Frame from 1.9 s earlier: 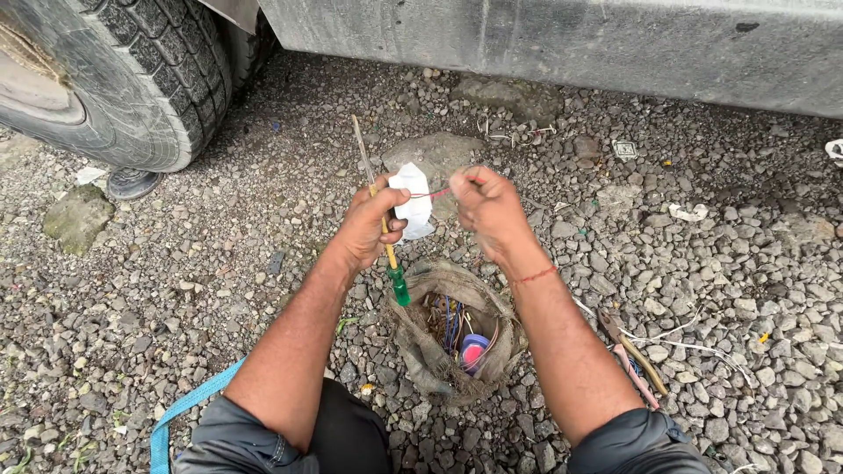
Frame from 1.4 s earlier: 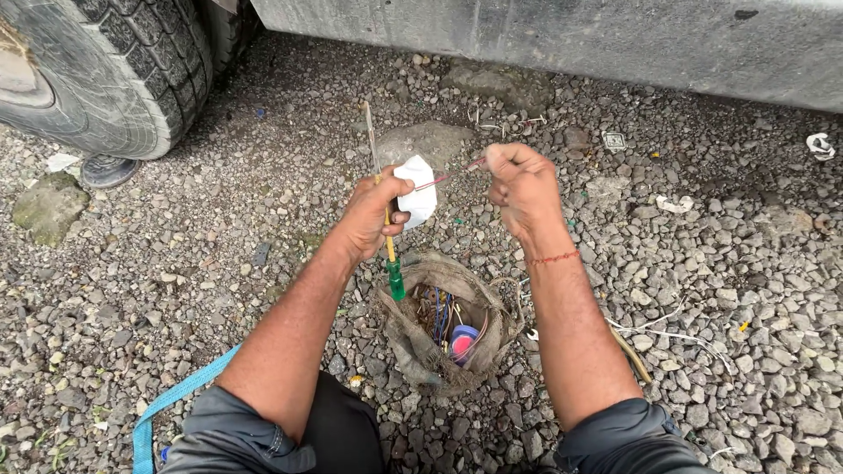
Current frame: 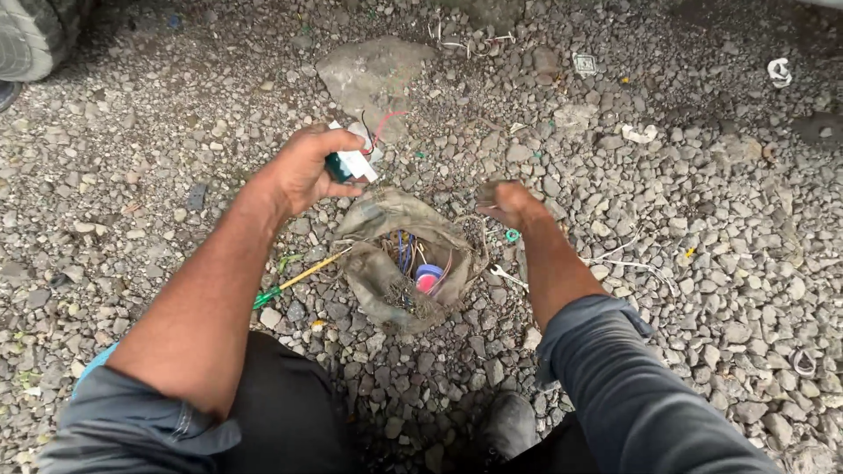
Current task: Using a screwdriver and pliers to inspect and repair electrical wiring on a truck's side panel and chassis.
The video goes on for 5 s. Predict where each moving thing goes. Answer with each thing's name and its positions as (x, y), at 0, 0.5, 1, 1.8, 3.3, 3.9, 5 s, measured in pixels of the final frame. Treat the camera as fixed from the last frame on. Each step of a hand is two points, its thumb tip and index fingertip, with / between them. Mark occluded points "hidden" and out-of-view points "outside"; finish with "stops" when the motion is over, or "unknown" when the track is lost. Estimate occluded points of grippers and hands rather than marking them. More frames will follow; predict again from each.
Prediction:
white and green marker light with wires: (349, 158) (367, 164) (364, 151) (369, 159) (354, 133) (347, 158) (334, 147)
pliers with pink and tan handles: (580, 271) (572, 270) (543, 204) (424, 170) (340, 107) (366, 110) (394, 139)
left hand: (361, 138)/(364, 140) (365, 138)/(379, 136) (356, 141)/(371, 120) (372, 123)/(381, 113) (335, 120)/(344, 106) (337, 121)/(341, 110) (326, 107)/(330, 106)
right hand: (490, 181)/(485, 183) (533, 265)/(561, 239) (543, 160)/(548, 155) (377, 134)/(380, 136) (367, 178)/(349, 154) (374, 141)/(366, 136) (416, 171)/(404, 154)

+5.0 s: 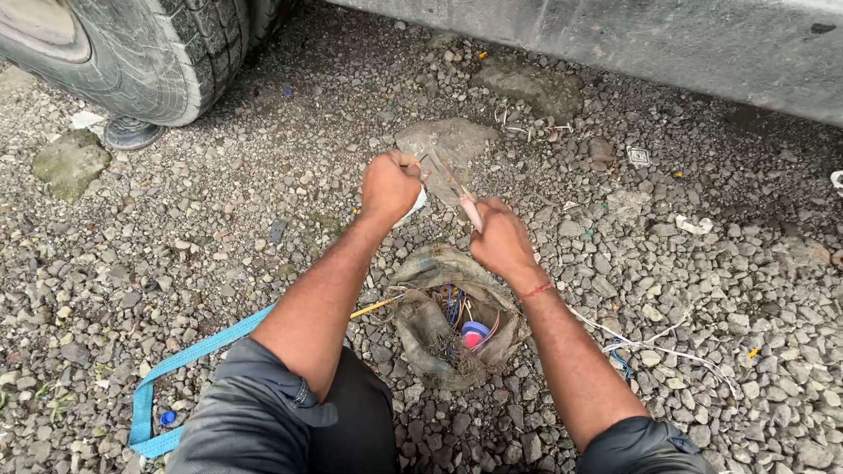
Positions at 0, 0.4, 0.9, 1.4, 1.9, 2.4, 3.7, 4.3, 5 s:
white and green marker light with wires: (412, 201) (415, 200) (425, 186) (465, 175) (459, 162) (465, 168) (481, 186) (480, 183) hidden
pliers with pink and tan handles: (465, 203) (463, 200) (468, 193) (522, 176) (525, 190) stops
left hand: (413, 169)/(415, 168) (412, 169)/(418, 172) (427, 160)/(426, 159) (465, 140)/(466, 137) (467, 145)/(468, 141) (461, 146)/(464, 137) (484, 159)/(483, 160) (483, 157)/(482, 156) (497, 170)/(485, 172)
right hand: (479, 233)/(471, 216) (478, 231)/(468, 204) (485, 222)/(477, 212) (534, 207)/(528, 199) (539, 224)/(527, 212) (534, 221)/(525, 210) (528, 227)/(515, 211) (535, 226)/(525, 216) (542, 221)/(532, 212)

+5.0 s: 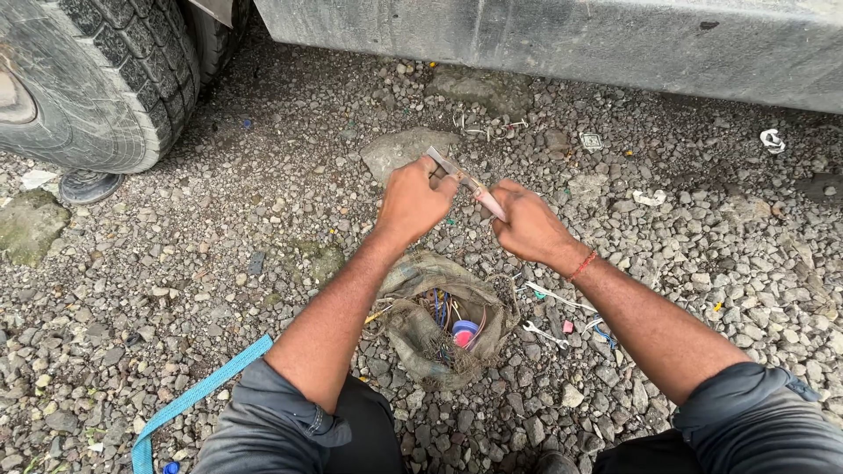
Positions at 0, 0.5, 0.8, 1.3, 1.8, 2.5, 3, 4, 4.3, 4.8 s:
pliers with pink and tan handles: (481, 194) (479, 192) (480, 192) (493, 182) (482, 193) (482, 192) (480, 189) (483, 193) (484, 189) (496, 177)
left hand: (453, 179)/(442, 182) (471, 177)/(436, 183) (471, 176)/(431, 186) (436, 162)/(437, 155) (429, 169)/(432, 175) (473, 179)/(433, 191) (473, 172)/(433, 188) (467, 179)/(442, 184) (476, 169)/(436, 189) (422, 165)/(427, 173)

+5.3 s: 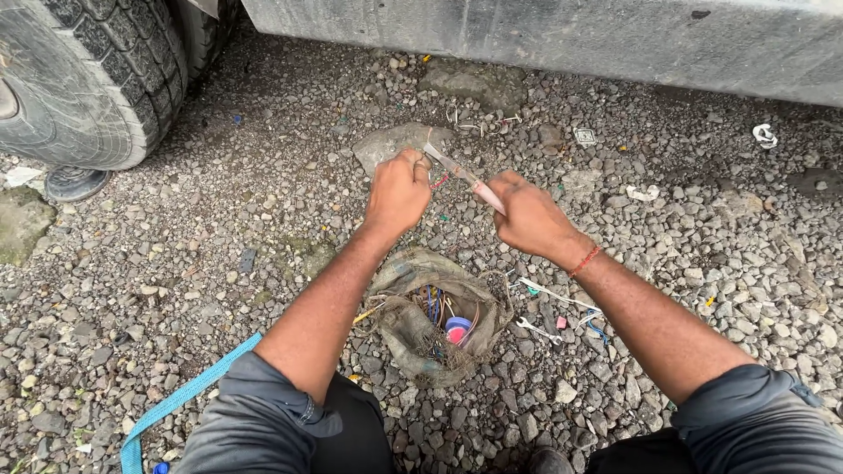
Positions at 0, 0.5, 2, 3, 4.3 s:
left hand: (421, 162)/(426, 164) (427, 164)/(426, 163) (473, 166)/(428, 177) (414, 169)/(421, 165) (424, 173)/(424, 176)

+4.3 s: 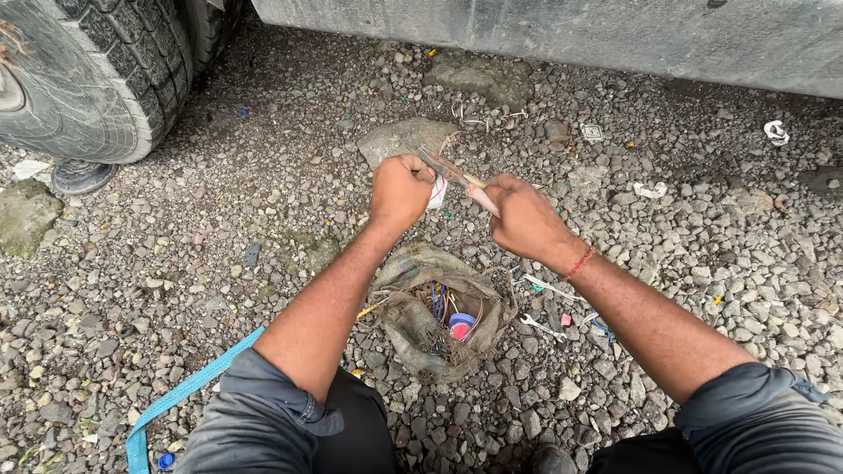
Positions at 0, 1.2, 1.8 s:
left hand: (432, 171)/(432, 175) (441, 161)/(443, 169) (465, 163)/(428, 176)
right hand: (501, 216)/(482, 200) (497, 229)/(487, 219) (495, 217)/(484, 208)

